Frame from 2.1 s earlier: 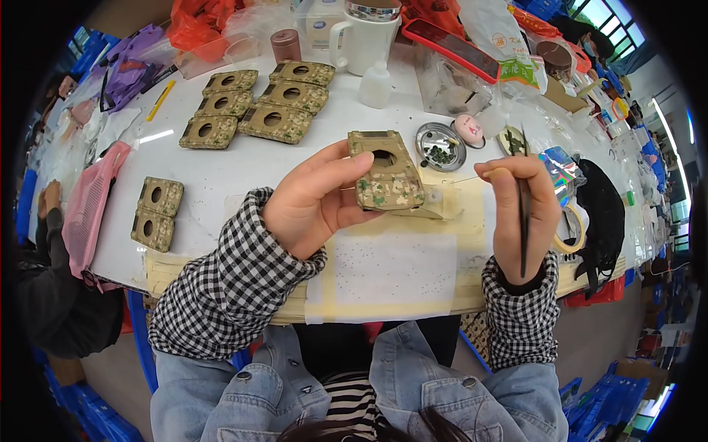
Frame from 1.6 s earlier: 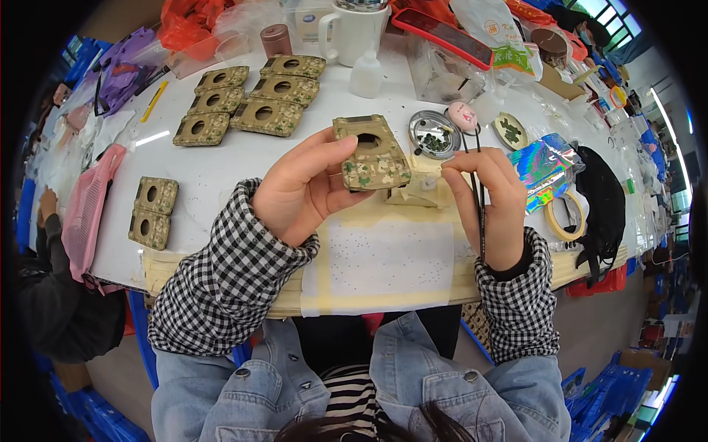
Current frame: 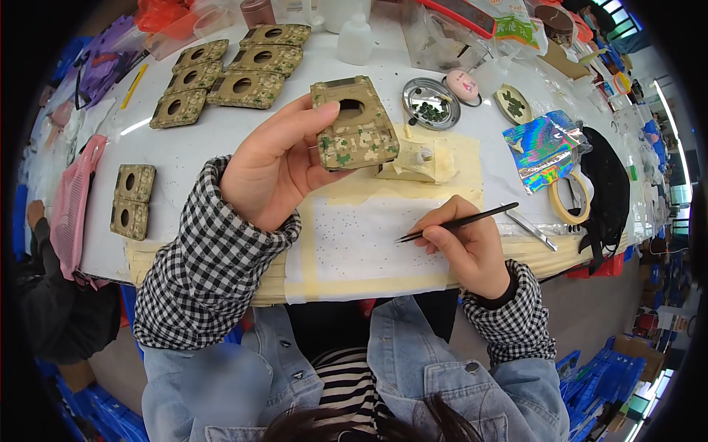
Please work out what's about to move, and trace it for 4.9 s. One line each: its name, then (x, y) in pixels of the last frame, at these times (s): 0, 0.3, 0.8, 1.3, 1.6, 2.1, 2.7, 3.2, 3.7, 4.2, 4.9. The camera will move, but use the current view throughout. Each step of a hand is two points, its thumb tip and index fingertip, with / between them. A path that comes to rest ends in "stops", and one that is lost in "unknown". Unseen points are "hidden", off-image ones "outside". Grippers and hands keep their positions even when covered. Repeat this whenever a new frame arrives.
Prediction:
camouflage model tank hull: hidden hidden (355, 122) (355, 123) (364, 131) (371, 136) (370, 136) (369, 136) (367, 131) (361, 130) (367, 140)
black tweezers: (458, 222) (459, 222) (459, 222) (493, 208) (529, 136) (495, 116) (491, 118) (491, 120) (536, 144) (463, 171) (500, 155)
thin glue applicator needle: (408, 133) (408, 133) (408, 133) (408, 133) hidden hidden hidden hidden hidden hidden (438, 133)
right hand: (431, 232)/(426, 229) (431, 232)/(428, 229) (429, 229)/(428, 230) (469, 208)/(463, 208) (505, 125)/(488, 135) (433, 117)/(435, 116) (426, 121)/(425, 121) (426, 121)/(425, 121) (505, 133)/(500, 113) (435, 167)/(446, 147) (456, 127)/(452, 123)

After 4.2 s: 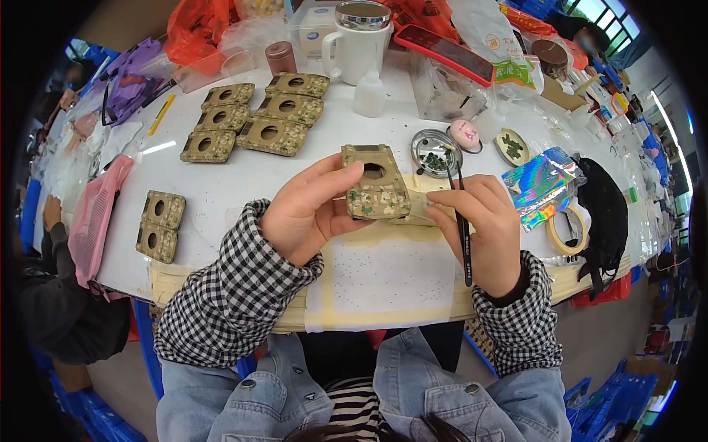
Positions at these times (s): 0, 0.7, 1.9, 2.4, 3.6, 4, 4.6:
black tweezers: (461, 215) (487, 204) (510, 206) (502, 236) (492, 276) stops
thin glue applicator needle: hidden (438, 186) (449, 189) (416, 182) stops
left hand: (352, 162)/(377, 159) (357, 171)/(385, 168) (351, 167)/(378, 166) (339, 160)/(367, 155) (334, 159)/(364, 157) unknown
right hand: (437, 212)/(446, 195) (451, 183)/(449, 179) (479, 179)/(481, 179) (474, 232)/(489, 196) (474, 275)/(463, 274) stops

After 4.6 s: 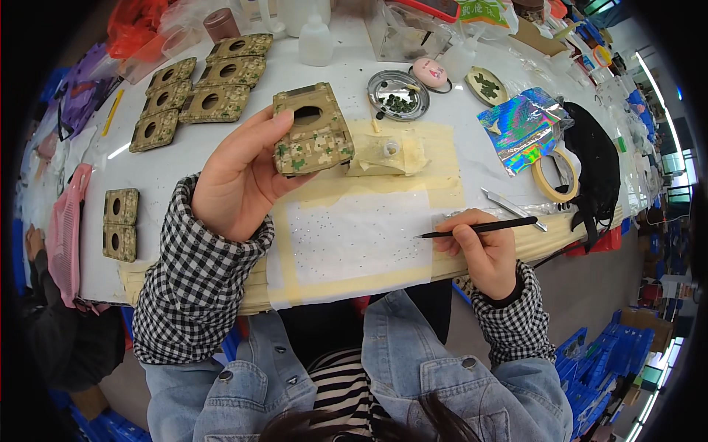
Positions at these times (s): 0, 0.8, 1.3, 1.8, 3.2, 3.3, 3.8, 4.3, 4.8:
camouflage model tank hull: (312, 129) hidden hidden (312, 128) (328, 140) stops
black tweezers: (478, 228) (477, 228) (478, 227) (479, 227) (465, 109) (461, 114) (458, 118) stops

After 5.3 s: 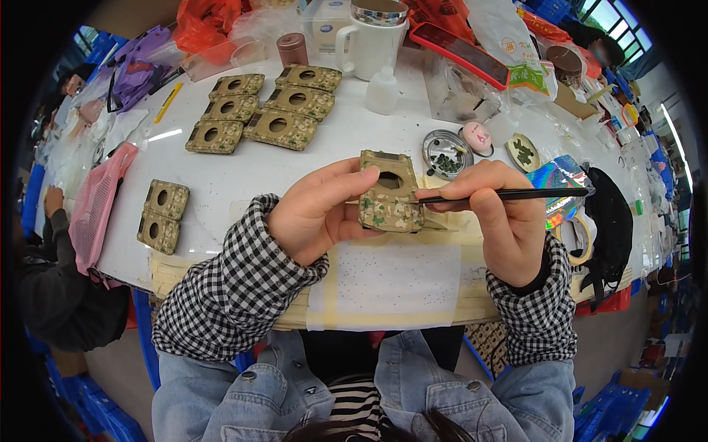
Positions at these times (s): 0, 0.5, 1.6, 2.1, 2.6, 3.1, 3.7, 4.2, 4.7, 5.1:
camouflage model tank hull: (391, 191) hidden (380, 173) (376, 156) (152, 236) (320, 132) (376, 160) (384, 164) (391, 177) (404, 194)
black tweezers: (500, 194) (500, 195) (498, 219) (528, 191) (539, 196) (513, 206) (470, 227) (478, 220) (547, 203) (519, 211)
thin glue applicator needle: hidden hidden hidden hidden hidden hidden hidden hidden (486, 194) (467, 200)
right hand: (473, 191)/(448, 192) (471, 193)/(447, 192) (472, 195)/(473, 185) (515, 161)/(503, 165) (529, 167)/(515, 168) (486, 178)/(495, 184) (440, 228)/(446, 208) (444, 217)/(452, 203) (514, 183)/(506, 178) (481, 193)/(476, 189)

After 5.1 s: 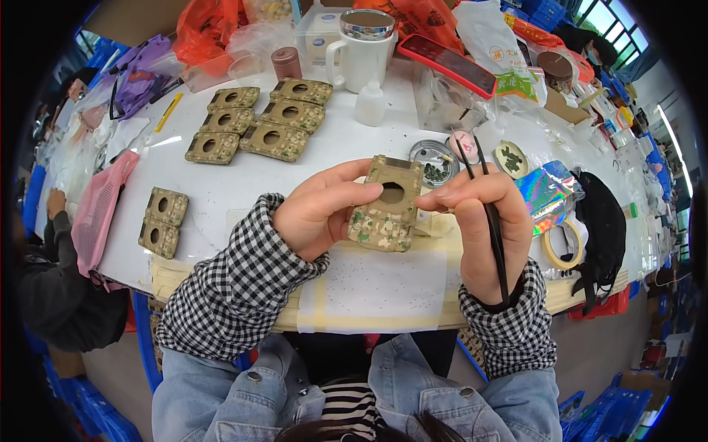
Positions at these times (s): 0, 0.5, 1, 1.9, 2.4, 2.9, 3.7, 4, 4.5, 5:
camouflage model tank hull: (387, 203) (388, 204) (388, 205) (363, 164) (362, 161) (366, 163) (364, 161) (364, 160) (358, 155) (360, 155)
black tweezers: (491, 219) (484, 218) (487, 218) (495, 237) (435, 279) (414, 269) stops
thin glue applicator needle: (445, 209) (436, 209) (439, 210) (430, 216) stops
left hand: (377, 184)/(399, 171) (375, 185)/(400, 173) (376, 185)/(401, 172) (339, 151)/(359, 140) (342, 150)/(360, 135) (349, 149)/(362, 137) (347, 150)/(359, 138) (348, 149)/(359, 136) (346, 149)/(350, 121) (344, 147)/(359, 135)
right hand: (454, 202)/(450, 198) (442, 202)/(441, 200) (447, 203)/(446, 198) (467, 216)/(467, 175) (399, 291)/(396, 272) (383, 278)/(378, 267) stops

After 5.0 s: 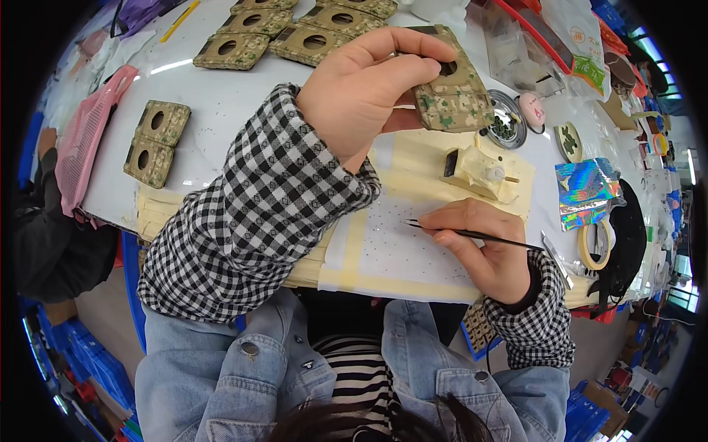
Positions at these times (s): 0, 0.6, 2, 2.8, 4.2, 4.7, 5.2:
camouflage model tank hull: (449, 81) (452, 81) (451, 80) (476, 172) (467, 207) (462, 210) (462, 208)
black tweezers: (476, 234) (477, 235) (492, 231) (559, 249) (589, 193) (582, 189) (579, 185)
left hand: (434, 64)/(449, 57) (434, 55)/(448, 57) (436, 46)/(452, 54) (480, 133)/(477, 165) (471, 216)/(470, 208) (464, 221)/(465, 213) (463, 221)/(464, 213)
right hand: (437, 238)/(433, 224) (437, 239)/(434, 224) (452, 232)/(447, 220) (512, 257)/(535, 197) (578, 184)/(538, 188) (568, 179)/(530, 187) (569, 175)/(527, 187)

